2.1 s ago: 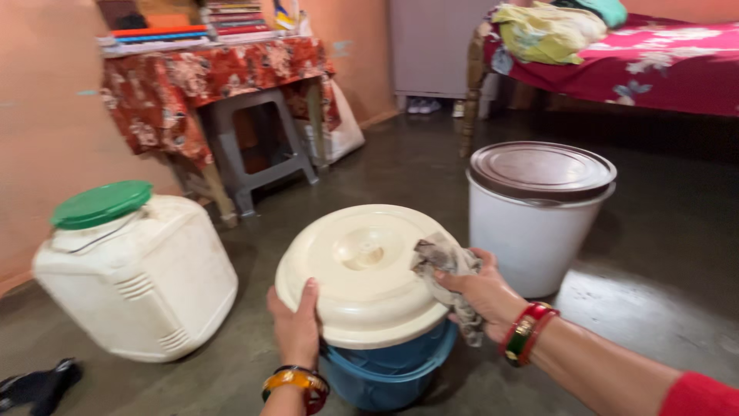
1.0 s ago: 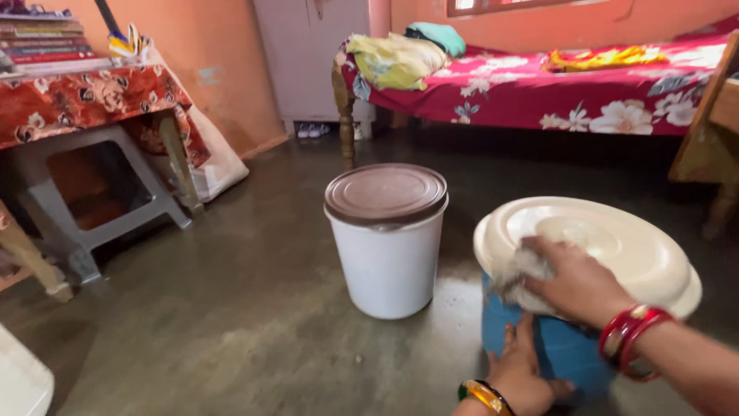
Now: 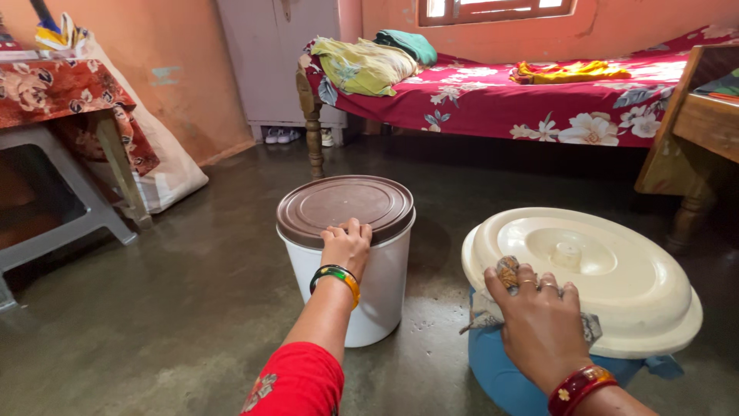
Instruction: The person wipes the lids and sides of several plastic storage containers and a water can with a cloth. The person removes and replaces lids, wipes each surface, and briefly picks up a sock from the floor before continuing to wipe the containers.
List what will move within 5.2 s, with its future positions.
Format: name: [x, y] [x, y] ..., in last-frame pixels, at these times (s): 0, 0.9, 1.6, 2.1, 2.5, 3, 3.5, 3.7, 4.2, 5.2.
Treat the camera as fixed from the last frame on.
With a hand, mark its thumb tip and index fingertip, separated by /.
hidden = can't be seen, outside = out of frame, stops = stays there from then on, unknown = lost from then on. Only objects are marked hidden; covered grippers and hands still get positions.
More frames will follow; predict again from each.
white bucket with brown lid: [349, 257] [344, 296] outside outside outside outside outside outside outside outside
grey patterned rag: [514, 300] [513, 301] [447, 285] outside [204, 328] [327, 357] outside outside [180, 406] [264, 399]
left hand: [357, 245]/[357, 227] [331, 302]/[345, 275] outside [111, 362]/[160, 335] [144, 364]/[170, 336] [164, 364]/[170, 339] [160, 359]/[164, 338] [162, 356]/[164, 336] [121, 331]/[175, 333] [171, 357]/[167, 335]
right hand: [513, 320]/[488, 267] [516, 314]/[490, 269] [455, 309]/[453, 248] outside [237, 320]/[229, 302] [340, 376]/[326, 342] outside [256, 391]/[305, 338] outside outside/[250, 409]

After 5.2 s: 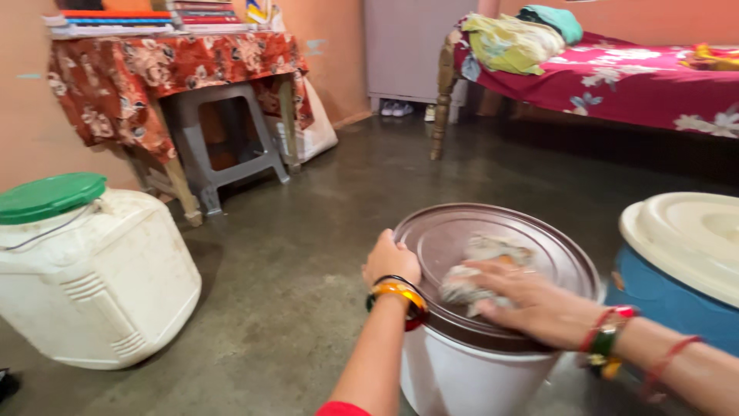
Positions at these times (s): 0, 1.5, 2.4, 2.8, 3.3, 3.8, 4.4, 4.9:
white bucket with brown lid: [494, 312] [494, 306] [478, 303] [487, 305] [490, 297] [487, 304] [488, 306] [483, 293]
grey patterned rag: [485, 272] [484, 210] [507, 296] [558, 255] [458, 201] [546, 235] [553, 254] [412, 208]
left hand: [400, 242]/[390, 230] [395, 241]/[388, 228] [394, 244]/[383, 232] [407, 268]/[386, 250] [404, 269]/[383, 248] [403, 268]/[383, 248] [400, 265]/[382, 247] [376, 241]/[378, 228]
right hand: [490, 306]/[467, 279] [477, 217]/[485, 200] [503, 329]/[493, 283] [525, 269]/[533, 246] [439, 219]/[448, 196] [518, 255]/[536, 226] [541, 277]/[539, 245] [409, 235]/[404, 227]

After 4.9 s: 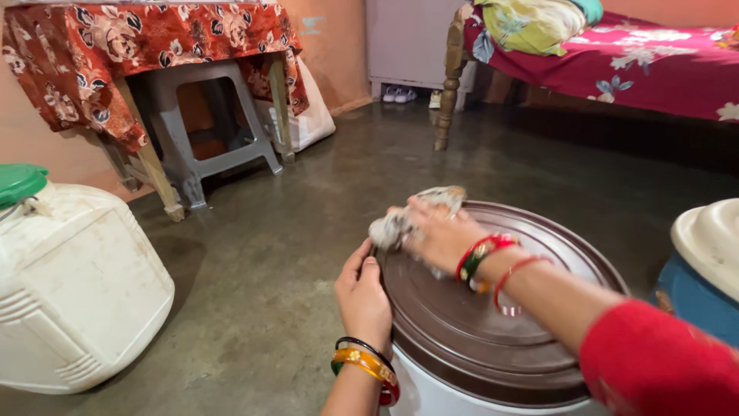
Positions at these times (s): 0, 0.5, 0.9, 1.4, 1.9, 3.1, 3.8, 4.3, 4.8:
white bucket with brown lid: [502, 326] [493, 333] [491, 340] [503, 322] [484, 322] [445, 324] [446, 327] [425, 336] [433, 340]
grey patterned rag: [413, 217] [545, 233] [555, 305] [609, 249] [577, 354] [517, 374] [550, 252] [542, 318] [519, 238]
left hand: [369, 259]/[372, 242] [373, 259]/[372, 243] [399, 295]/[367, 273] [627, 374]/[605, 321] [463, 311]/[465, 322] [442, 313]/[435, 274] [413, 337]/[433, 289] [464, 350]/[447, 284] [406, 362]/[430, 304]
right hand: [410, 250]/[403, 239] [529, 256]/[542, 224] [534, 332]/[557, 295] [607, 246]/[601, 234] [552, 354]/[585, 330] [530, 356]/[528, 339] [533, 252]/[508, 257] [549, 324]/[512, 308] [508, 244]/[490, 243]

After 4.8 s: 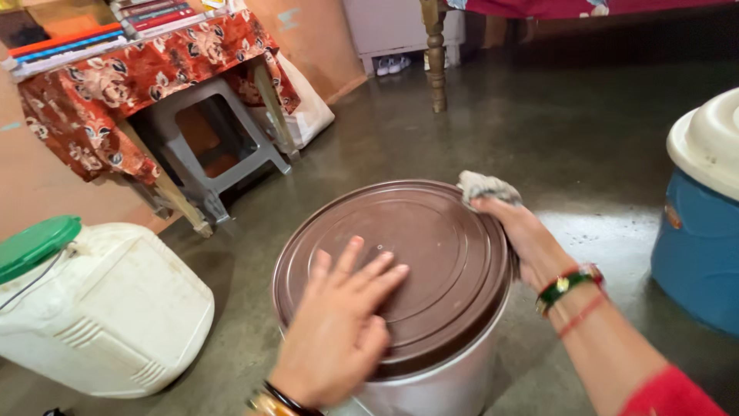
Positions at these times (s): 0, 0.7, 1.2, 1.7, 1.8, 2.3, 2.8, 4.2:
white bucket with brown lid: [398, 303] [385, 320] [385, 321] [371, 318] [374, 315] [356, 295] [355, 285] [367, 315]
grey patterned rag: [487, 191] [475, 204] [492, 388] [401, 271] [346, 308] [321, 200] [287, 283] [576, 334]
left hand: [374, 327]/[394, 271] [378, 313]/[354, 258] [296, 288]/[296, 247] [263, 286]/[251, 269] [246, 281]/[247, 270] [234, 283]/[232, 262] [213, 245]/[249, 236] [346, 271]/[331, 234]
right hand: [475, 200]/[463, 202] [476, 222]/[460, 233] [472, 366]/[464, 353] [399, 284]/[393, 278] [357, 359]/[316, 314] [321, 218]/[314, 190] [314, 330]/[267, 279] [575, 311]/[568, 306]

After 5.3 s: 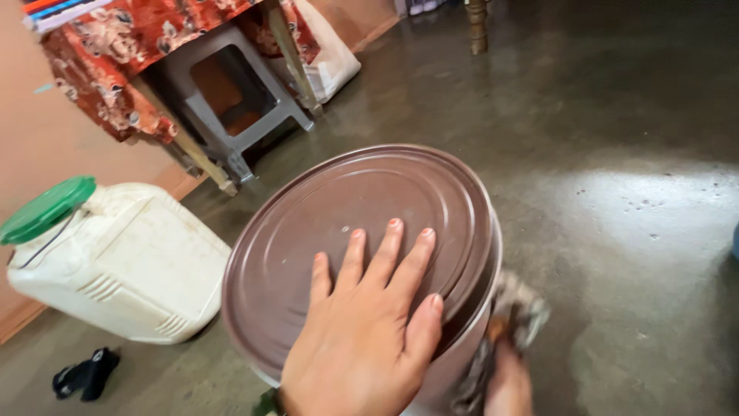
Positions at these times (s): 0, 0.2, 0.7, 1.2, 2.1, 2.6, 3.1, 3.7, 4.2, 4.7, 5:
white bucket with brown lid: [364, 289] [385, 287] [403, 280] [401, 281] [417, 292] [420, 287] [442, 279] [470, 271] [461, 284] [437, 272] [433, 282]
grey patterned rag: [508, 329] [511, 149] [487, 182] [469, 189] [486, 181] [500, 213] [294, 356] [171, 380] [167, 391] [285, 300] [259, 295]
left hand: [433, 304]/[422, 232] [436, 314]/[423, 245] [328, 336]/[343, 289] [233, 272]/[221, 242] [241, 260]/[244, 248] [233, 277]/[234, 260] [223, 290]/[220, 269] [227, 293]/[238, 260] [210, 385]/[216, 310] outside/[216, 378] outside
right hand: [531, 276]/[507, 265] [510, 159]/[488, 159] [486, 193]/[490, 192] [456, 184]/[475, 159] [483, 176]/[496, 195] [490, 211]/[503, 206] [332, 356]/[340, 252] [188, 387]/[195, 289] [166, 398]/[207, 296] [297, 310]/[314, 255] [258, 289]/[245, 232]

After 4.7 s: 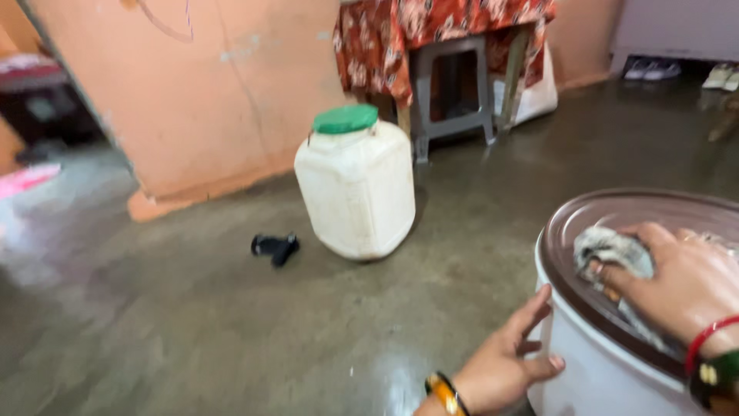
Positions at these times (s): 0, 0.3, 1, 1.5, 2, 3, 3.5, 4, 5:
white bucket with brown lid: [641, 318] [626, 326] stops
grey patterned rag: [624, 263] [601, 250] hidden hidden hidden hidden [613, 302] stops
black sock: [275, 246] [275, 246] [275, 246] [275, 246] [275, 246] [280, 266] [293, 293] [407, 285] [368, 251]
pink and blue plaid cloth: hidden hidden hidden [322, 292] [323, 299] [335, 320] [343, 350] stops
left hand: [568, 361]/[550, 292] [468, 359]/[467, 324] [280, 331]/[287, 333] [280, 306]/[288, 297] [285, 274]/[284, 256] [268, 261]/[264, 245] [296, 246]/[285, 245] [380, 243]/[360, 230] [354, 236]/[365, 225]
right hand: [609, 277]/[635, 243] [605, 245]/[627, 200] [341, 319]/[344, 297] [337, 290]/[323, 274] [320, 337]/[311, 303] [342, 358]/[340, 337] [304, 326]/[329, 278] [419, 297]/[419, 302] [356, 278]/[400, 247]

